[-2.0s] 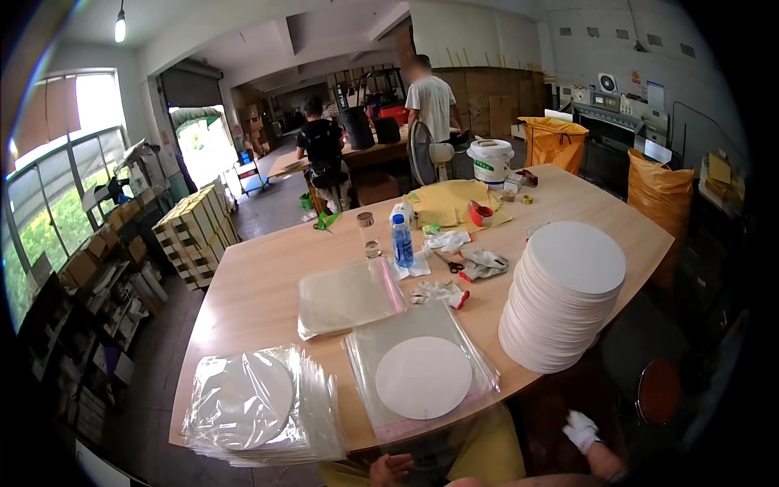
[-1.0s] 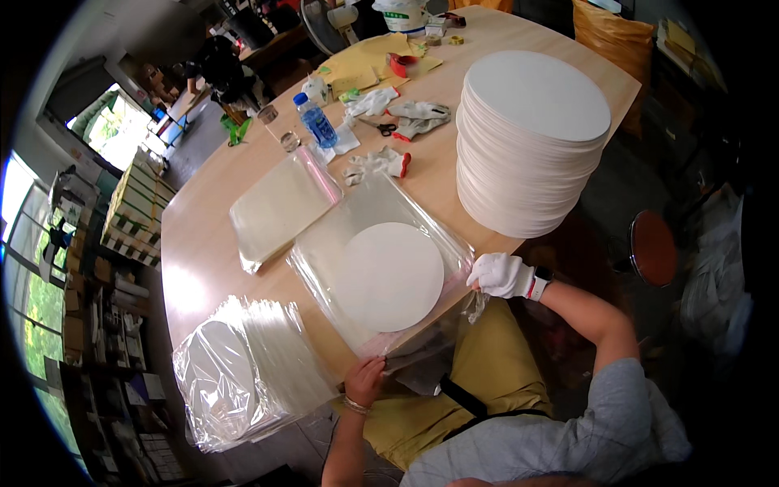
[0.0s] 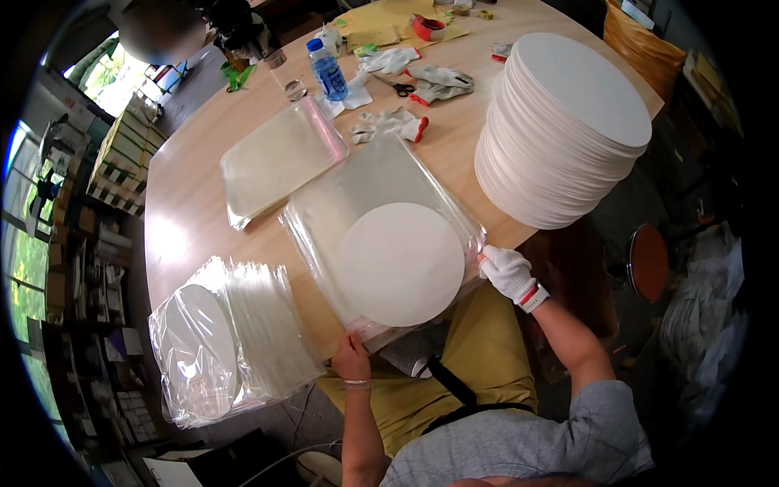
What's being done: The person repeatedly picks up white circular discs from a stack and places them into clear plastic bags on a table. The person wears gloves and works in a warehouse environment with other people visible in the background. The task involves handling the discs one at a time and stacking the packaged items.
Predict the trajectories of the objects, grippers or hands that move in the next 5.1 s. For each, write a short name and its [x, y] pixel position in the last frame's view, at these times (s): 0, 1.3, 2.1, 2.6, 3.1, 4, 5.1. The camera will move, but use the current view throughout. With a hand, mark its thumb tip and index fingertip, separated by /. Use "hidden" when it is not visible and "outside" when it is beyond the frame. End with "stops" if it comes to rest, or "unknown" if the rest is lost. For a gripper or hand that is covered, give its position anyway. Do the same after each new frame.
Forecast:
white disc in clear plastic bag: [402, 264] [402, 264] [342, 270] [199, 358] [201, 343] [188, 328] [188, 328]
left hand: [354, 332]/[356, 340] [410, 329]/[416, 324] [350, 370]/[343, 361] [200, 392]/[162, 391] [216, 366]/[183, 346] [253, 403]/[238, 387] [290, 416]/[279, 396]
right hand: [483, 258]/[488, 264] [463, 289]/[460, 266] [420, 279]/[407, 262] [244, 328]/[237, 322] [521, 227]/[519, 222] [640, 138]/[628, 120] [649, 108]/[646, 114]

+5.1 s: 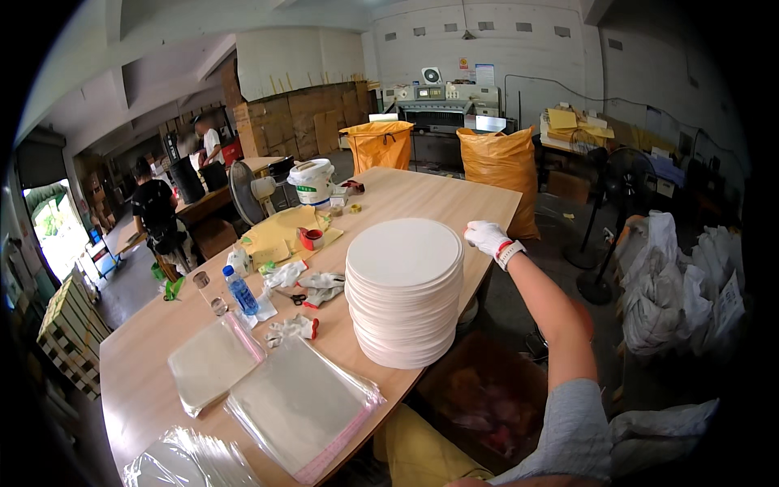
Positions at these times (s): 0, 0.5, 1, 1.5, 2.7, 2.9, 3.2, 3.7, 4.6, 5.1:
white circular disc: [404, 252] [404, 252] [401, 259] [402, 261] [407, 249] [406, 249] [402, 246] [370, 248] [316, 398] [360, 463]
clear plastic bag: hidden hidden hidden hidden hidden hidden hidden hidden [273, 394] [301, 400]
left hand: outside [369, 403]/[361, 393] [370, 361]/[378, 364] [370, 355]/[384, 354] [373, 298]/[376, 287] [373, 297]/[377, 286] [372, 299]/[376, 286] [321, 319]/[290, 299] [298, 430]/[281, 417] [314, 431]/[310, 430]
right hand: [467, 231]/[468, 235] [467, 271]/[460, 280] [451, 296]/[446, 302] [448, 305]/[444, 308] [463, 240]/[464, 244] [461, 239]/[464, 242] [456, 218]/[455, 225] [428, 247]/[428, 245] [394, 382]/[395, 384] [432, 429]/[425, 433]

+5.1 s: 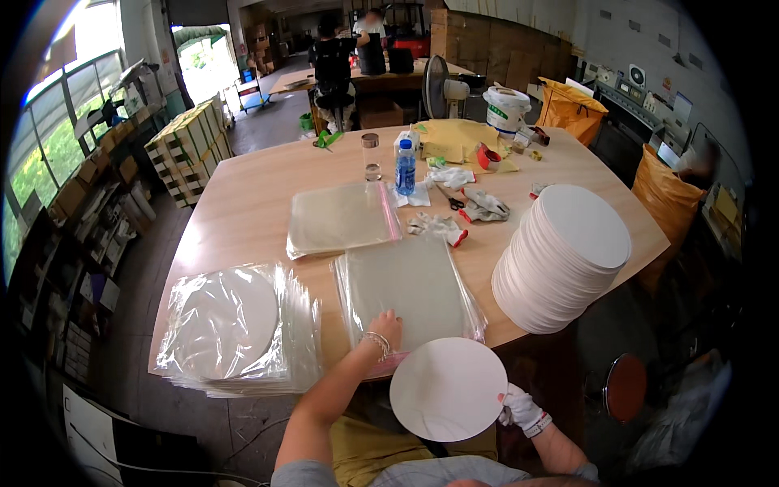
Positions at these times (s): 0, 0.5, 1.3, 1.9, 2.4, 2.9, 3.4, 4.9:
white circular disc: [448, 388] [442, 343] [428, 327] [432, 301] [438, 301] [434, 306] [439, 308] [435, 314]
clear plastic bag: [405, 296] [416, 310] [435, 337] [434, 319] [434, 320] [429, 321] [433, 321] [423, 314]
left hand: [396, 330]/[393, 326] [380, 318]/[374, 321] [434, 393]/[434, 388] [399, 383]/[401, 381] [388, 377]/[393, 385] [386, 390]/[398, 394] [374, 392]/[376, 390] [368, 367]/[363, 376]
right hand: [499, 393]/[489, 393] [476, 370]/[475, 365] [453, 372]/[452, 366] [456, 356]/[452, 349] [489, 337]/[488, 337] [401, 393]/[404, 388] [566, 410]/[569, 396] [482, 334]/[489, 339]

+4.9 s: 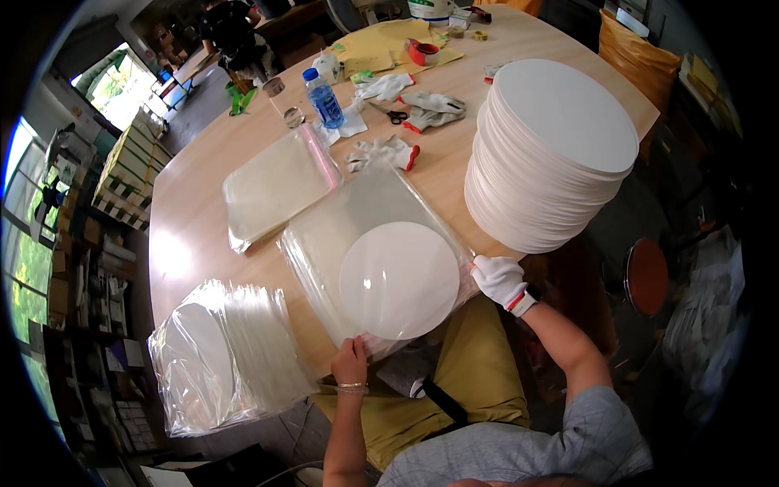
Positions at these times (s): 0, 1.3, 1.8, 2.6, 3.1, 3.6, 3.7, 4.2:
white circular disc: [399, 280] [376, 307] [188, 383] [189, 371] stops
clear plastic bag: [392, 273] [373, 287] [200, 359] stops
white circular disc: [566, 116] [566, 116] [566, 116] [566, 116] [567, 108] [561, 65] [481, 119] [376, 266]
left hand: [359, 339]/[358, 349] [374, 365]/[379, 360] [204, 405]/[164, 413] [234, 405]/[212, 392] [276, 420]/[272, 413] [359, 354]/[346, 338] [362, 316]/[327, 289] [342, 300]/[324, 289]
right hand: [474, 267]/[484, 270] [451, 299]/[440, 280] [243, 352]/[242, 354] [648, 162]/[645, 162] [633, 120]/[625, 119] [635, 116]/[645, 98] [590, 152]/[598, 130] [442, 256]/[437, 237]

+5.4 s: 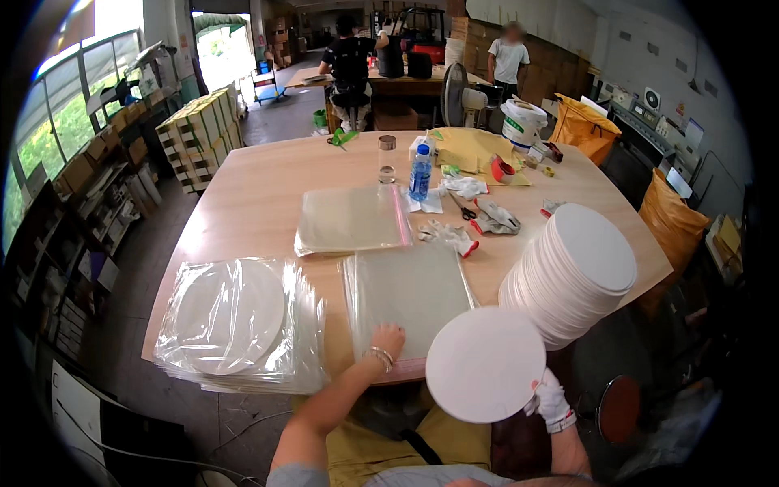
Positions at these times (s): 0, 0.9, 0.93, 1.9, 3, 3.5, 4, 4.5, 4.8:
white circular disc: [486, 364] [440, 337] [439, 338] [425, 322] [414, 323] [414, 324] [420, 328] [417, 335] [413, 341]
clear plastic bag: [408, 307] [428, 328] [428, 329] [428, 332] [420, 332] [426, 329] [431, 326] [428, 324] [424, 327]
left hand: [399, 343]/[397, 335] [425, 350]/[422, 343] [430, 355]/[428, 348] [386, 393]/[392, 389] [367, 400]/[384, 405] [356, 399]/[357, 387] [382, 400]/[385, 393] [363, 379]/[363, 388] [361, 373]/[358, 382]
right hand: [532, 380]/[525, 370] [467, 374]/[468, 366] [466, 374]/[467, 367] [464, 384]/[454, 383] [561, 422]/[567, 410] [480, 372]/[479, 370] [488, 370]/[484, 367] [487, 354]/[484, 356] [480, 348]/[484, 353]

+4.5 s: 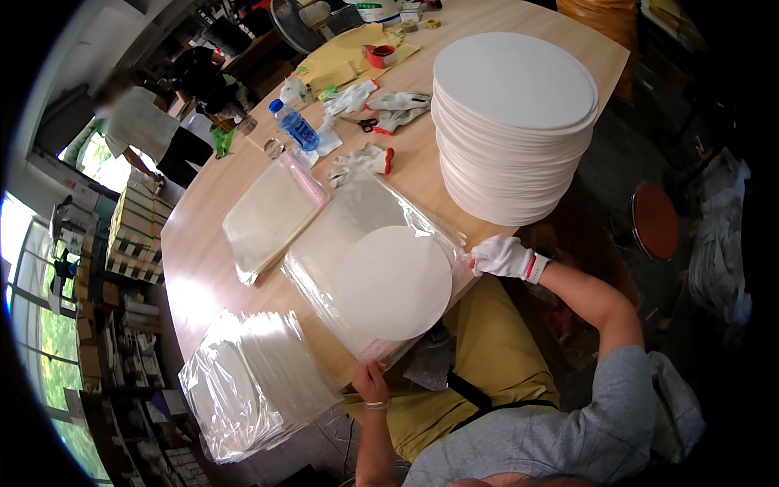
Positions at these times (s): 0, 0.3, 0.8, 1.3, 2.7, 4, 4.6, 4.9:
white circular disc: [396, 282] [396, 287] [394, 291] [393, 292] [355, 322] [201, 414] [198, 402] [198, 402]
clear plastic bag: [387, 278] [387, 280] [387, 279] [384, 276] [350, 299] [207, 410] [210, 388] [210, 388]
left hand: [371, 361]/[379, 366] [369, 353]/[374, 360] [409, 339]/[387, 320] [419, 337]/[397, 316] [369, 336]/[370, 329] [250, 404]/[231, 389] [273, 434]/[252, 421] [315, 415]/[308, 410]
right hand: [474, 264]/[473, 265] [463, 259]/[473, 260] [469, 251]/[475, 248] [548, 261]/[547, 255] [454, 265]/[442, 256] [254, 358]/[247, 353] [613, 94]/[612, 94] [586, 76]/[590, 86]

